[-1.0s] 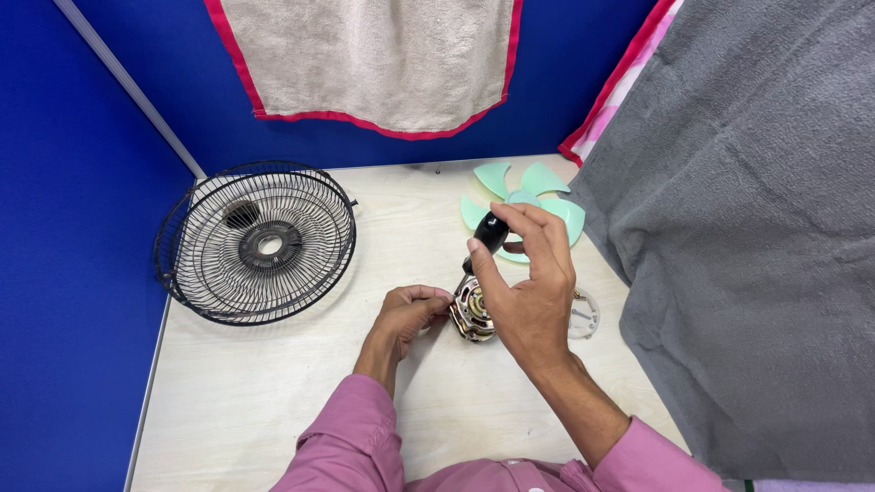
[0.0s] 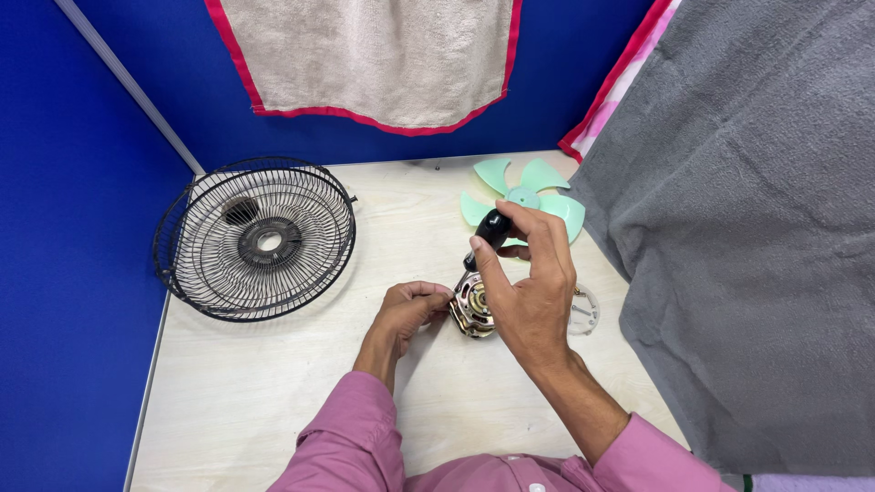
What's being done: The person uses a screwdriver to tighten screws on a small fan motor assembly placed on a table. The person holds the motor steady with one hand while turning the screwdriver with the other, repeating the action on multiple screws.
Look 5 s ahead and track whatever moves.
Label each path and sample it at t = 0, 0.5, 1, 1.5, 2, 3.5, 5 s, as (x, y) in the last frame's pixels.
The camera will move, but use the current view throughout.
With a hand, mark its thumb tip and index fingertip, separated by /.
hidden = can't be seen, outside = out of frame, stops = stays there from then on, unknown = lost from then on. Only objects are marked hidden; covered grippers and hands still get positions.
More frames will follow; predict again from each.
right hand: (477, 243)/(499, 206) (485, 249)/(492, 210) (478, 245)/(492, 213) (478, 245)/(483, 203) (477, 250)/(480, 208) (481, 251)/(487, 216) (481, 251)/(486, 218)

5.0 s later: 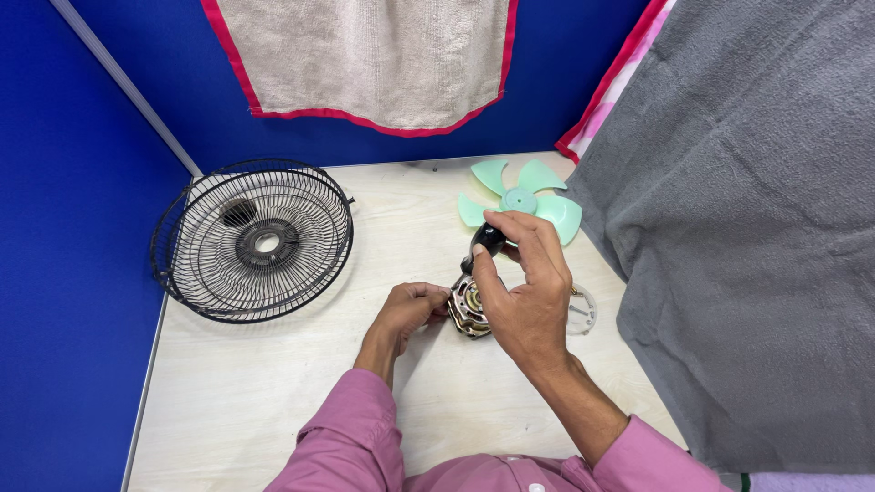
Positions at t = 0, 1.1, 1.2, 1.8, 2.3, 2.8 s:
black-handled screwdriver: (476, 254) (477, 253) (477, 253) (476, 254) (485, 251) (501, 244)
left hand: (446, 295)/(452, 299) (438, 308)/(443, 299) (434, 311)/(445, 302) (440, 291)/(445, 282) (446, 292)/(452, 284) (447, 290)/(455, 281)
right hand: (479, 251)/(484, 218) (481, 248)/(489, 214) (481, 249)/(489, 215) (477, 249)/(490, 216) (487, 246)/(506, 211) (509, 234)/(531, 201)

